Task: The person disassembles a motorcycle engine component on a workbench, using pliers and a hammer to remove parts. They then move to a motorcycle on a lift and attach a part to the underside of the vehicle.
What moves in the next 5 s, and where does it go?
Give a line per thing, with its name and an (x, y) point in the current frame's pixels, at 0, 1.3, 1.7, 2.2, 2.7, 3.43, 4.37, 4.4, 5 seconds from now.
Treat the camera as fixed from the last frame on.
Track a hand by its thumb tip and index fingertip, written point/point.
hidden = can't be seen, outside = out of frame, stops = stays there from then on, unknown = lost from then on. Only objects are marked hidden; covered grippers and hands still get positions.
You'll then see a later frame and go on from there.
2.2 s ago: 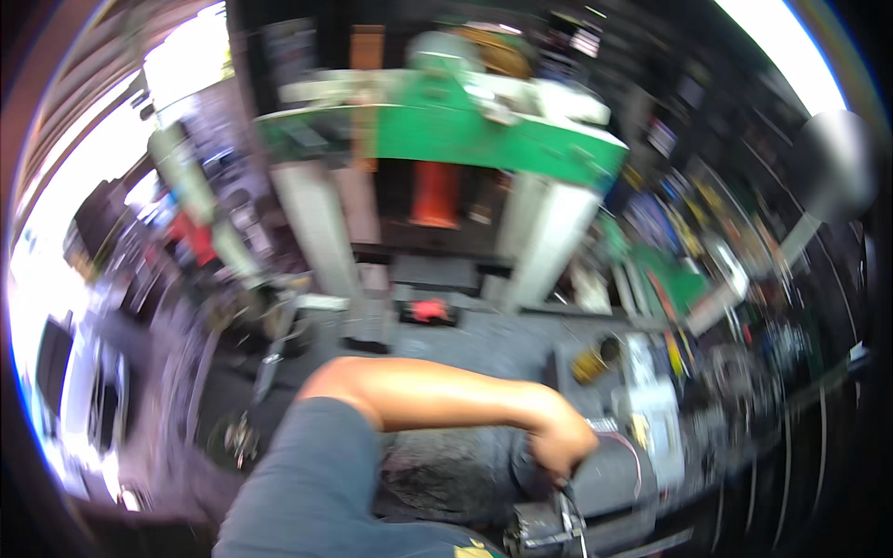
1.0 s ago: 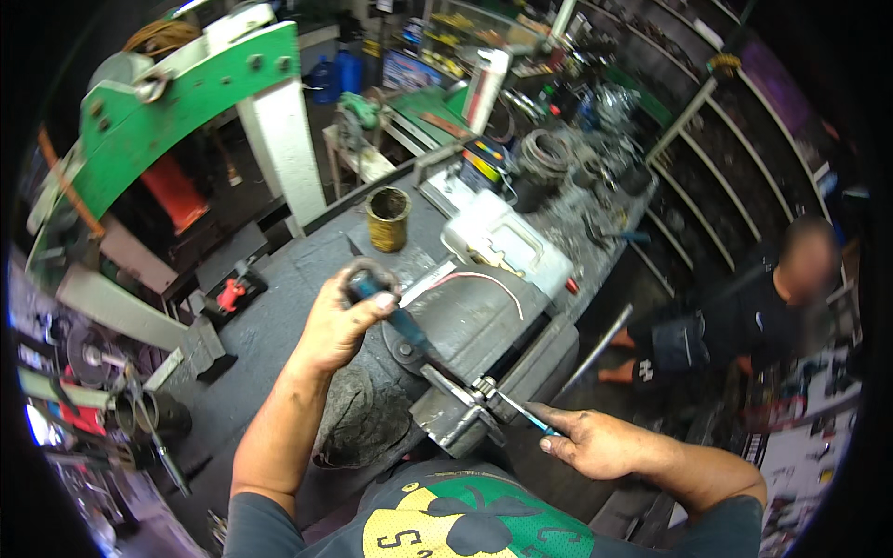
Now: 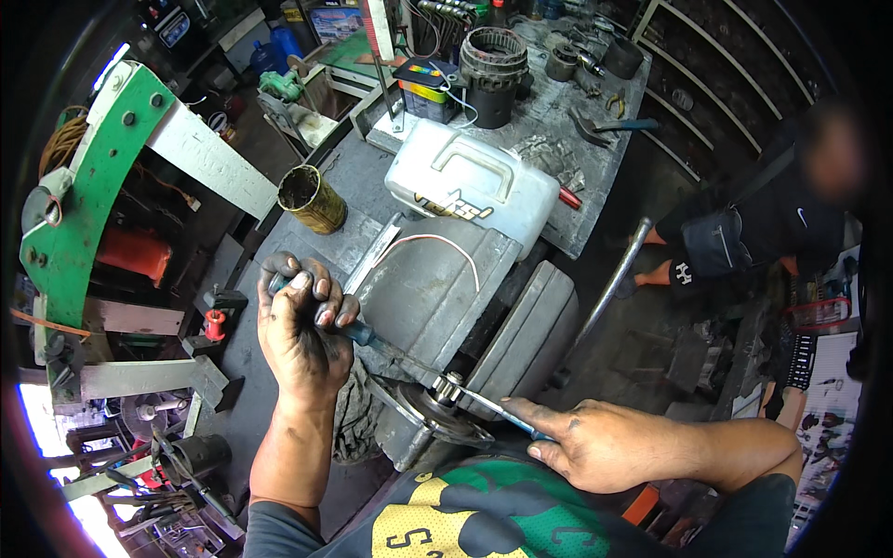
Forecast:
large blue-handled screwdriver: (356, 332) (353, 349) (349, 353) (350, 360) (353, 358) (355, 355) (358, 340) (361, 339) (354, 348)
slim blue-handled screwdriver: (530, 430) (519, 437) (506, 430) (487, 419) (511, 432) (539, 424) (526, 439) stops
left hand: (300, 278)/(289, 265) (275, 314)/(278, 309) (267, 314)/(273, 313) (260, 330)/(266, 317) (269, 331)/(273, 320) (277, 328)/(274, 315) (261, 293)/(293, 282) (263, 288)/(297, 278) (256, 302)/(288, 290)
right hand: (533, 454)/(509, 398) (522, 455)/(501, 406) (525, 460)/(500, 412) (514, 472)/(493, 410) (516, 460)/(508, 413) (545, 429)/(521, 406) (531, 448)/(514, 432) stops

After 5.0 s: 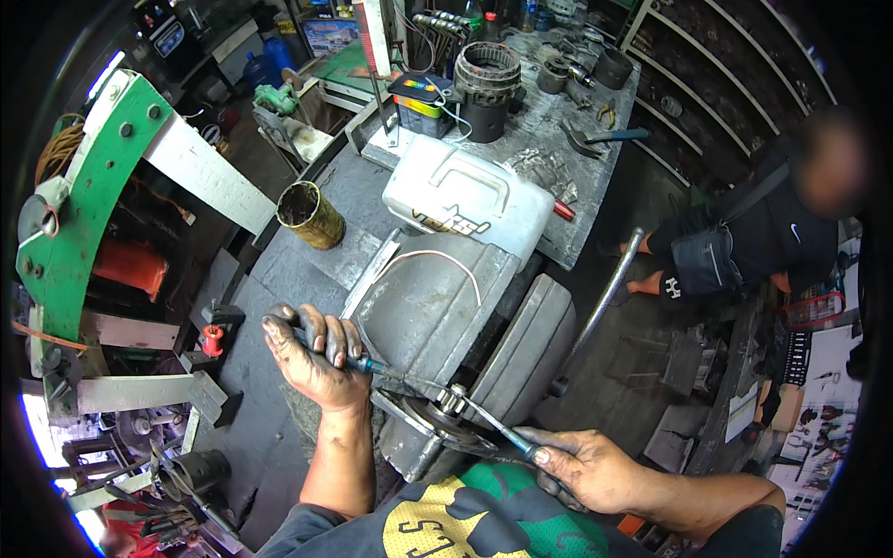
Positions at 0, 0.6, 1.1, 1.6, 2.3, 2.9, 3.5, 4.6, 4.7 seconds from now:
large blue-handled screwdriver: (359, 363) (358, 368) (363, 367) (368, 370) (388, 351) (374, 369) (362, 373) stops
slim blue-handled screwdriver: (527, 448) (529, 444) (527, 442) (534, 431) (500, 383) (529, 421) (530, 437) (523, 432) (524, 433)
left hand: (260, 319)/(292, 306) (261, 330)/(279, 317) (255, 313)/(290, 325) (280, 318)/(316, 327) (299, 295)/(334, 298) (284, 314)/(317, 326) (262, 332)/(301, 339) (258, 333)/(292, 339) (260, 333)/(294, 339)
right hand: (533, 453)/(514, 435) (536, 452)/(518, 436) (535, 449)/(516, 432) (543, 439)/(524, 419) (554, 416)/(537, 412) (546, 429)/(522, 412) (535, 443)/(516, 422) stops

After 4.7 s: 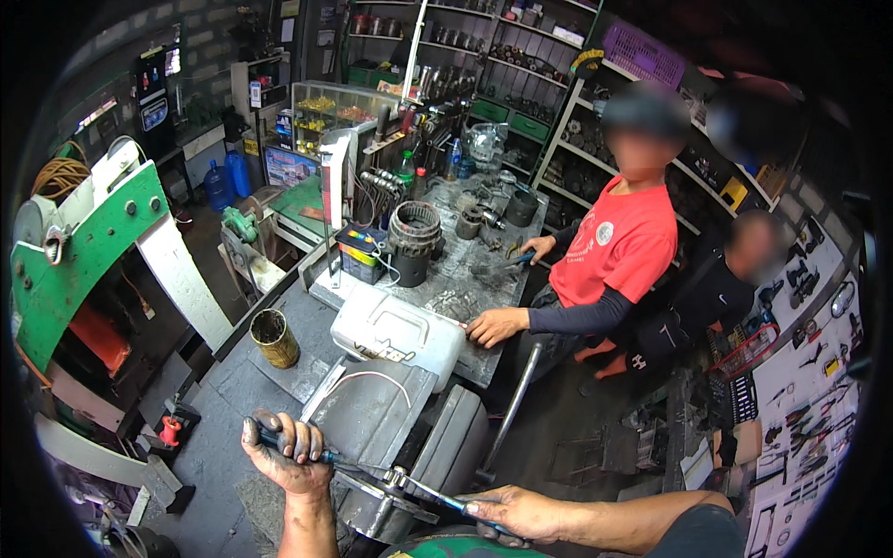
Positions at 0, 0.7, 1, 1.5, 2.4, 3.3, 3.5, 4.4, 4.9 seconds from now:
large blue-handled screwdriver: (324, 455) (322, 458) (320, 457) (316, 458) (316, 458) (330, 456) (323, 459) outside outside
slim blue-handled screwdriver: (460, 506) (459, 506) (459, 506) (462, 506) (456, 507) (456, 501) (453, 505) outside outside
left hand: (241, 419)/(269, 426) (241, 419)/(274, 424) (243, 419)/(276, 425) (245, 420)/(279, 426) (242, 426)/(276, 431) (227, 427)/(262, 435) (224, 421)/(254, 435) (265, 540)/(233, 514) (368, 546)/(327, 523)
right hand: (467, 507)/(449, 502) (468, 507)/(450, 500) (470, 505)/(452, 500) (472, 504)/(456, 501) (468, 510)/(453, 506) (461, 518)/(448, 510) (459, 524)/(446, 517) outside/(343, 534) (528, 399)/(517, 393)

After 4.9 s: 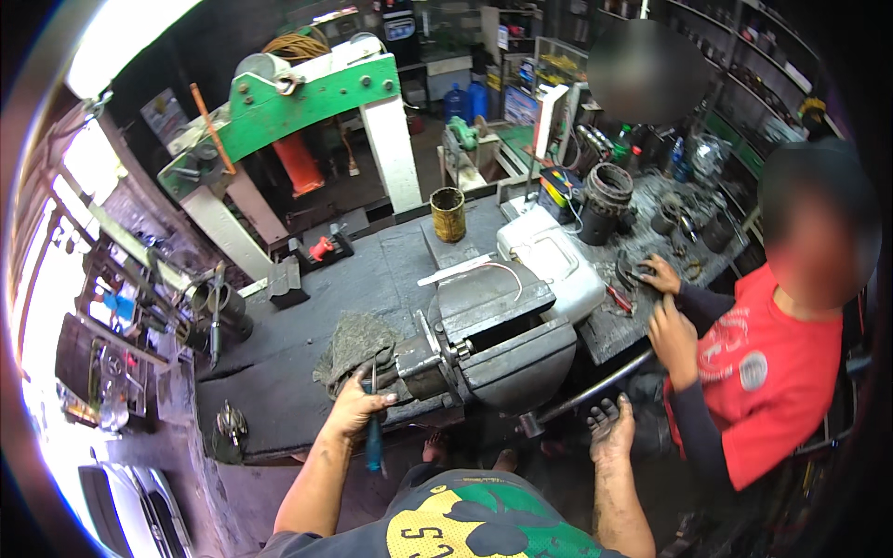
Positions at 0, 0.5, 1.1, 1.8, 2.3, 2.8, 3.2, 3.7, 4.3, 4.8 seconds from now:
metal starter motor housing with pinion gear: (428, 364) (424, 370) (382, 383) (544, 450) (717, 424) (760, 345) (754, 268) (715, 259) (708, 268) (710, 265)
large blue-handled screwdriver: (373, 423) (404, 434) (369, 439) (578, 442) (696, 415) (619, 252) (600, 280) (608, 266) stops
slim blue-handled screwdriver: (378, 435) (409, 439) (374, 447) hidden hidden hidden hidden (602, 257) stops
long steel vise handle: (593, 391) (600, 388) hidden hidden hidden hidden hidden (562, 401) stops
left hand: (395, 401)/(385, 369) (429, 398)/(421, 364) (390, 409)/(386, 375) (489, 474)/(506, 408) (680, 432)/(691, 386) (613, 265)/(600, 253) (623, 268)/(599, 242) (696, 271)/(680, 278) (681, 294)/(674, 292) (687, 286)/(677, 287)
right hand: (621, 395)/(618, 388) (642, 343)/(637, 350) (440, 479)/(434, 462) (556, 455)/(566, 428) (707, 448)/(685, 414) (770, 372)/(752, 347) (765, 289)/(742, 279) (704, 268)/(691, 268) stops

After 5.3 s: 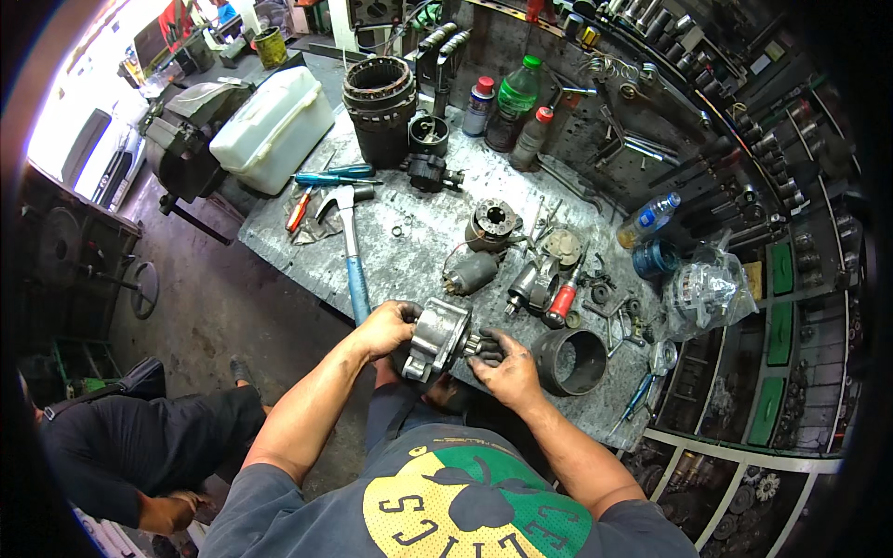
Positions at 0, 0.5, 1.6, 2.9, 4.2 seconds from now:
metal starter motor housing with pinion gear: (440, 339) (439, 340) (444, 334) (410, 328) (308, 365)
left hand: (424, 332)/(428, 323) (428, 333)/(431, 325) (446, 337)/(418, 293) (380, 317)/(427, 307) (264, 370)/(299, 336)
right hand: (470, 357)/(476, 339) (473, 358)/(479, 340) (491, 336)/(469, 363) (427, 368)/(429, 302) (323, 384)/(313, 324)

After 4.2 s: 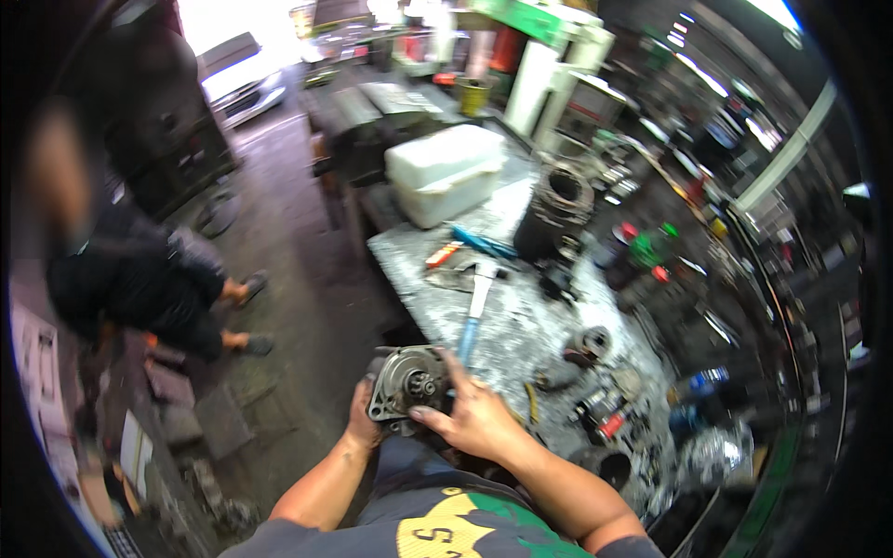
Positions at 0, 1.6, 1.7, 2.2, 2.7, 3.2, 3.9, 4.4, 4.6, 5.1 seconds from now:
metal starter motor housing with pinion gear: (410, 386) (394, 291) (395, 292) (377, 293) (404, 289) (558, 399) (611, 475) stops
dark metal socket: (502, 271) (502, 271) (502, 271) (503, 274) (521, 316) (607, 467) (624, 542) (599, 519) (578, 508) (545, 508)
left hand: (365, 369)/(403, 358) (391, 292)/(395, 266) (390, 291)/(396, 266) (377, 287)/(387, 268) (407, 287)/(418, 269) (546, 426)/(588, 370) (599, 502)/(645, 452) (467, 378)/(450, 341) (454, 373)/(441, 332) (429, 358)/(428, 316)
right hand: (424, 409)/(439, 357) (504, 336)/(514, 333) (509, 328)/(515, 324) (498, 301)/(496, 298) (498, 325)/(505, 324) (563, 460)/(569, 457) (587, 531)/(592, 527) (568, 518)/(571, 516) (544, 508)/(550, 510) (514, 509)/(521, 508)

